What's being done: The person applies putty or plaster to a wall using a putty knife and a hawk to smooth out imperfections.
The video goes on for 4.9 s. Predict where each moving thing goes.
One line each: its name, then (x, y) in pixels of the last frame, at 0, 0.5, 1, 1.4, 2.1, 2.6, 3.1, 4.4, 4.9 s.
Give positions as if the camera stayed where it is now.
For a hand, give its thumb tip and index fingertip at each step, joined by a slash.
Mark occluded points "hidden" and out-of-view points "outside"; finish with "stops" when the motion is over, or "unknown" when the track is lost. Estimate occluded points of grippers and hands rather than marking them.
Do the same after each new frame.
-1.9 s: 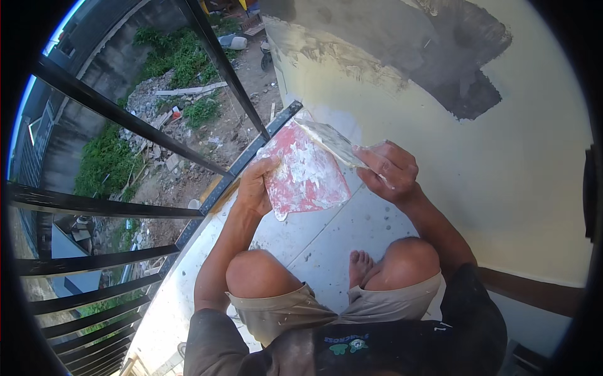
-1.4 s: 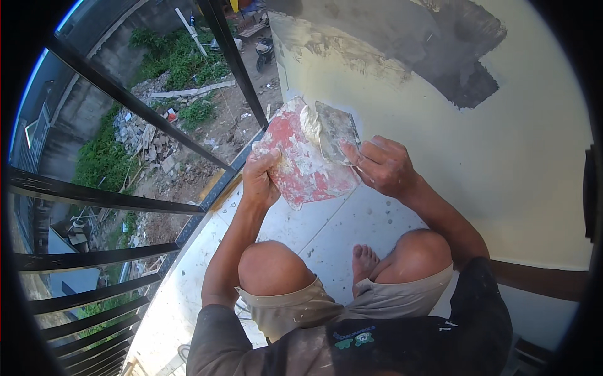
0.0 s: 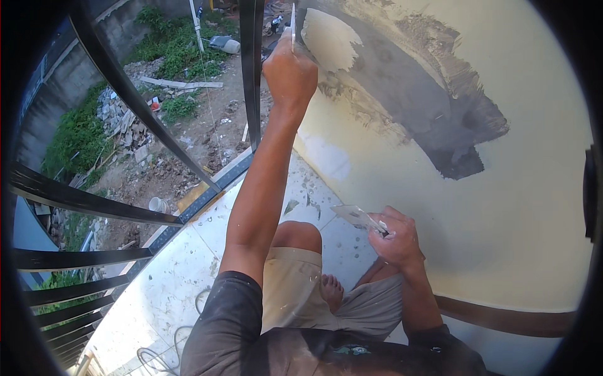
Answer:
red plastic putty spreader: (293, 28) (295, 31) (323, 55) (301, 14) (299, 25) (383, 95) (378, 75) (288, 58) (311, 18)
metal putty scraper: (359, 219) (356, 214) (360, 212) (358, 215) (359, 216) (371, 216) (366, 218) stops
left hand: (299, 50)/(294, 30) (309, 62)/(297, 36) (339, 86)/(333, 53) (310, 36)/(306, 21) (306, 51)/(298, 26) (380, 133)/(383, 94) (377, 109)/(379, 75) (296, 79)/(292, 60) (330, 37)/(326, 23)

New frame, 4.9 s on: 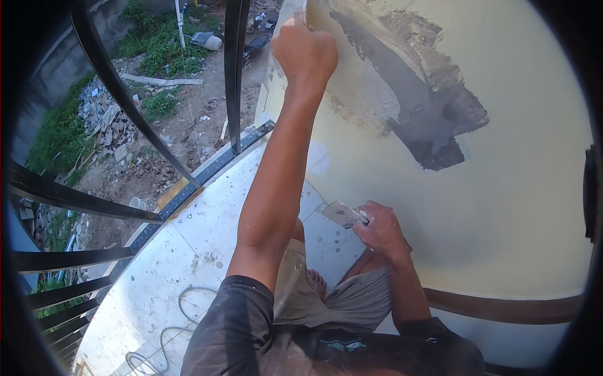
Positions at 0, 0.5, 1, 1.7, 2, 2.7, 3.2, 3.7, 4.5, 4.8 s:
red plastic putty spreader: (294, 13) (296, 5) (373, 21) (369, 13) (293, 43) (272, 28) (380, 89) (411, 108) (425, 165) (271, 74)
metal putty scraper: (343, 215) (342, 217) (348, 214) (343, 214) (345, 218) (350, 222) (357, 223) (370, 228) (360, 227) (356, 227)
left hand: (312, 32)/(309, 19) (291, 18)/outside (358, 48)/(363, 24) (360, 39)/(368, 19) (296, 68)/(295, 44) (272, 48)/(269, 29) (367, 123)/(384, 92) (411, 142)/(424, 111) (404, 194)/(430, 165) (275, 81)/(273, 71)
right hand: (356, 224)/(354, 214) (355, 225)/(353, 215) (362, 221)/(358, 212) (357, 221)/(354, 211) (360, 226)/(358, 219) (364, 231)/(361, 223) (371, 233)/(367, 222) (371, 232)/(369, 221) (366, 229)/(367, 216) (369, 237)/(367, 227)

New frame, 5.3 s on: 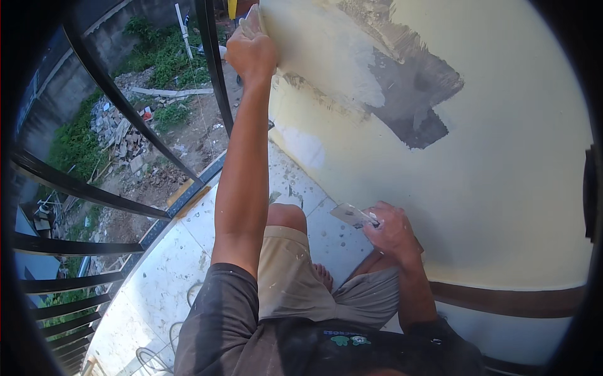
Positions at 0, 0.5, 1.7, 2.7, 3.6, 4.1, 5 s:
red plastic putty spreader: (252, 24) (382, 90) hidden (263, 139) (236, 54) (278, 39) (292, 34)
metal putty scraper: (353, 216) (353, 217) (334, 193) (516, 284) (434, 202) (395, 168) (381, 161)
left hand: (256, 32)/(256, 25) (375, 125)/(390, 92) unknown
right hand: (366, 225)/(364, 216) (362, 224)/(359, 213) (346, 205)/(343, 199) (502, 315)/(496, 277) (491, 180)/(480, 200) (449, 141)/(444, 168) (430, 146)/(431, 159)

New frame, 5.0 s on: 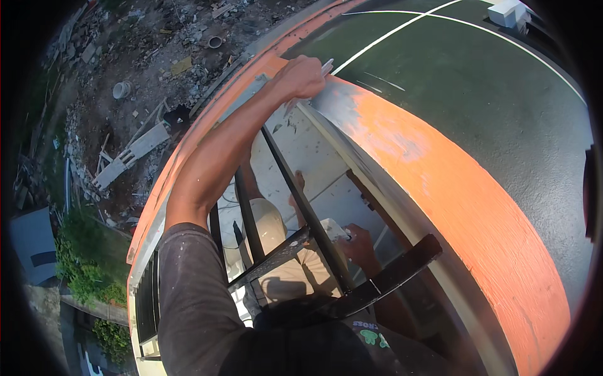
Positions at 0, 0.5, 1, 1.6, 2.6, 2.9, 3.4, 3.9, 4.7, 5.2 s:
red plastic putty spreader: (323, 70) (328, 60) (329, 36) (306, 77) (315, 66) (411, 67) (294, 69) (324, 72) (289, 66) (337, 77)
left hand: (315, 76)/(309, 81) (319, 78)/(314, 79) (319, 53)/(310, 55) (305, 74)/(298, 69) (305, 76)/(301, 75) (383, 80)/(377, 80) (291, 69)/(290, 62) (306, 71)/(308, 63) (275, 81)/(284, 71) (345, 83)/(326, 80)

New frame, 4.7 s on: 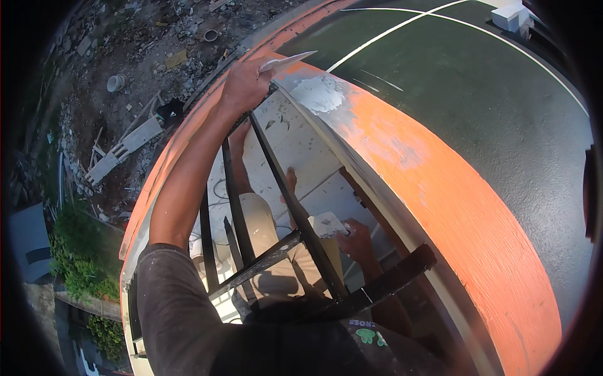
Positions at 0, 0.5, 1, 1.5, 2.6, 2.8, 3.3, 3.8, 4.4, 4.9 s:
red plastic putty spreader: (285, 62) (335, 75) (314, 55) (377, 55) (146, 196) (106, 226) (108, 263) (164, 367) (304, 166) (255, 72)
metal putty scraper: (328, 226) (326, 222) (330, 224) (337, 224) (368, 219) (385, 231) (388, 259) (407, 309) (387, 239) (367, 226)
left hand: (270, 77)/(279, 67) (343, 82)/(323, 78) (302, 55)/(301, 51) (334, 55)/(344, 48) (126, 206)/(128, 192) (99, 239)/(96, 226) (102, 280)/(99, 266) outside/(150, 373) (301, 170)/(301, 163) (258, 79)/(253, 72)
right hand: (335, 233)/(339, 226) (335, 230)/(339, 223) (336, 231)/(340, 223) (341, 234)/(345, 224) (443, 253)/(465, 193) (431, 249)/(443, 220) (423, 278)/(438, 265) (430, 315)/(444, 308) (401, 240)/(403, 230) (380, 225)/(380, 218)

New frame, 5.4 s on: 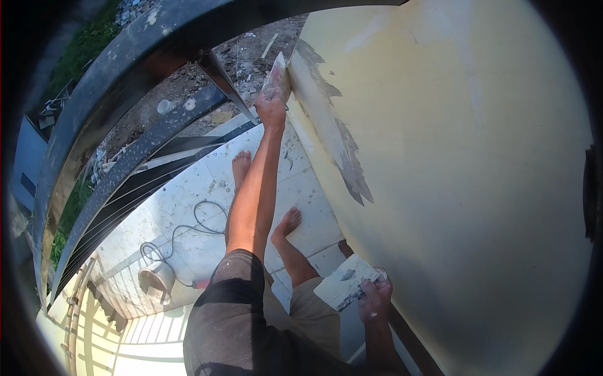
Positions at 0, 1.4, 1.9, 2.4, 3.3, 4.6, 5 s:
red plastic putty spreader: (277, 80) (272, 86) (277, 84) (286, 90) (306, 107) (295, 99) (277, 93)
metal putty scraper: (347, 283) (337, 283) (339, 280) (336, 279) (331, 277) stops
left hand: (278, 87)/(275, 82) (273, 97)/(269, 85) (276, 93)/(273, 82) (279, 104)/(278, 94) (305, 120)/(299, 111) (295, 114)/(293, 100) (280, 106)/(277, 92)
right hand: (364, 282)/(367, 272) (354, 282)/(357, 273) (356, 280)/(357, 271) (353, 278)/(354, 267) (350, 275)/(351, 265) (351, 270)/(352, 260) (347, 268)/(348, 259)

